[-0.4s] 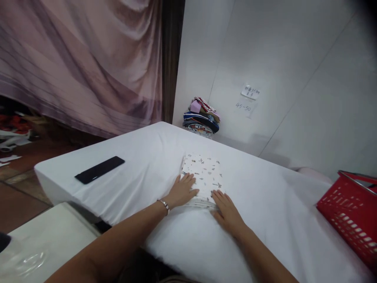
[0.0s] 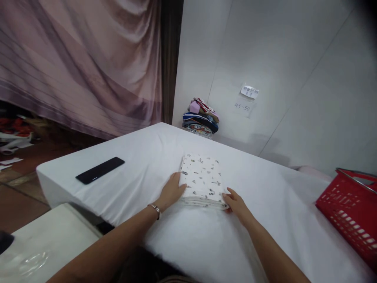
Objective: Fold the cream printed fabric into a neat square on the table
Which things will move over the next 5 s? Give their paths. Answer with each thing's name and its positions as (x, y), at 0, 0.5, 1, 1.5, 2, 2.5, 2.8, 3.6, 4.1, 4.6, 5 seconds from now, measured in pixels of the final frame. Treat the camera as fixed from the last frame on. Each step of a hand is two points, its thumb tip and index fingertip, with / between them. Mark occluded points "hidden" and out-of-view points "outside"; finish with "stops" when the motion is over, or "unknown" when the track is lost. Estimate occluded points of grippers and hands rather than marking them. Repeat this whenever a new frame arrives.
folded cream printed fabric: (201, 179) (217, 195) (221, 196) (224, 199) (224, 199) (225, 198) (228, 196) stops
left hand: (184, 184)/(182, 174) (206, 239)/(203, 210) (194, 173)/(191, 168) (204, 181)/(201, 172) (215, 183)/(211, 171) (217, 185)/(212, 173) (218, 185)/(214, 173) (207, 208)/(211, 202) (209, 207)/(212, 205) (209, 206)/(211, 207) (208, 210)/(210, 209)
right hand: (224, 192)/(226, 187) (246, 193)/(247, 185) (248, 194)/(256, 187) (240, 187)/(242, 177) (236, 194)/(242, 186) (237, 195)/(243, 186) (237, 204)/(242, 195) (256, 237)/(249, 223) (255, 233)/(248, 226) (258, 238)/(251, 231) (257, 241)/(250, 233)

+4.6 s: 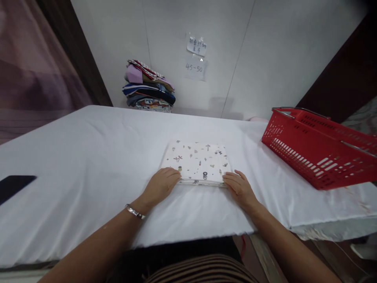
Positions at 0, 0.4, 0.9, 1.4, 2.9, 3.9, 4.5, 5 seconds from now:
folded cream printed fabric: (197, 162) (196, 162) (194, 163) (198, 162) (195, 165) (188, 166) (185, 167) (183, 166)
left hand: (179, 179)/(182, 178) (180, 182)/(182, 180) (180, 182)/(183, 182) (185, 163)/(184, 162) (175, 148)/(167, 141) (169, 179)/(170, 173) (155, 183)/(159, 184) (155, 190)/(156, 191)
right hand: (227, 183)/(221, 181) (227, 185)/(221, 182) (207, 159)/(207, 150) (209, 158)/(214, 151) (210, 154)/(211, 147) (209, 171)/(212, 163) (173, 195)/(163, 182) (168, 193)/(163, 185)

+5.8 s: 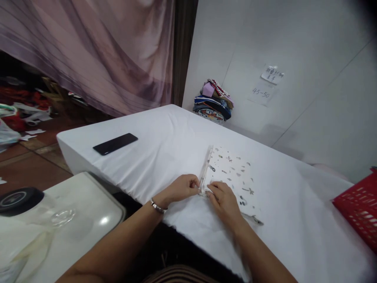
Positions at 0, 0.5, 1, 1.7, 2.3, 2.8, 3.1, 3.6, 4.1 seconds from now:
left hand: (199, 192)/(199, 190) (198, 190)/(199, 191) (198, 190)/(198, 191) (199, 189)/(195, 191) (220, 184)/(217, 173) (218, 185)/(215, 171) (228, 178)/(220, 163) (223, 183)/(216, 164) (215, 188)/(212, 169)
right hand: (209, 192)/(205, 187) (205, 193)/(202, 188) (207, 191)/(202, 187) (212, 196)/(210, 183) (218, 210)/(218, 189) (233, 191)/(238, 178) (231, 191)/(235, 180) (223, 168)/(226, 159) (205, 155)/(211, 148)

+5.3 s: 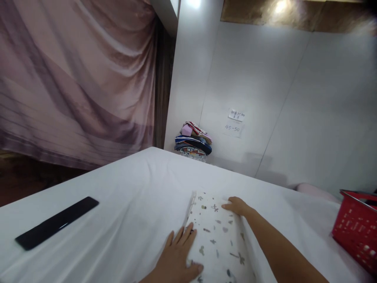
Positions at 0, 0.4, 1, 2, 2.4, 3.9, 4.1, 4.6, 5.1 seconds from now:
folded cream printed fabric: (217, 236) (236, 241) (228, 250) (227, 250) (224, 250) (232, 249) (231, 250) (230, 252) (222, 248)
left hand: (199, 270)/(197, 230) (205, 223)/(200, 211) (206, 218)/(207, 203) (221, 252)/(214, 228) (207, 234)/(201, 213) (191, 218)/(194, 216) (191, 219)/(194, 218) (197, 222)/(200, 213) (197, 223)/(200, 218)

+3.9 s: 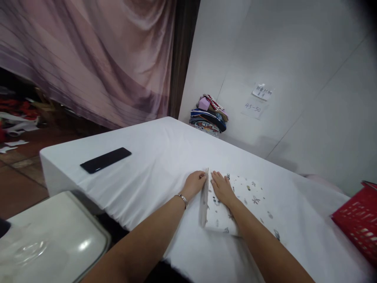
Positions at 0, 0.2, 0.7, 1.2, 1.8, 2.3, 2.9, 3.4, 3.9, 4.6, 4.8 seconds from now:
folded cream printed fabric: (237, 204) (238, 204) (236, 205) (229, 202) (232, 202) (233, 203) (242, 206) stops
left hand: (205, 177)/(207, 177) (205, 177)/(207, 178) (211, 180)/(214, 174) (211, 181)/(213, 178) (213, 180)/(213, 179) (212, 182)/(213, 180) (212, 182)/(214, 180) (211, 181)/(213, 175) (206, 176)/(205, 171) (205, 176)/(205, 172) (212, 182)/(212, 175)

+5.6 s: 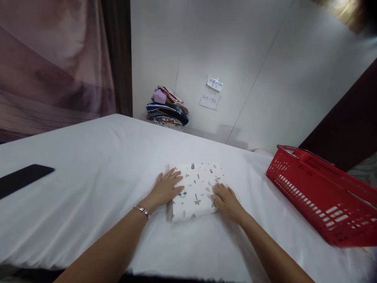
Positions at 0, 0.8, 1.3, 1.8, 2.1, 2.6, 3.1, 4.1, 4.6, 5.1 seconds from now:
right hand: (212, 196)/(212, 186) (189, 169)/(192, 161) (201, 166)/(204, 160) (208, 169)/(212, 162) (203, 176)/(207, 169) (195, 187)/(197, 176) (181, 211)/(180, 193) (223, 186)/(225, 177) (219, 181)/(223, 179) (220, 179)/(223, 177)

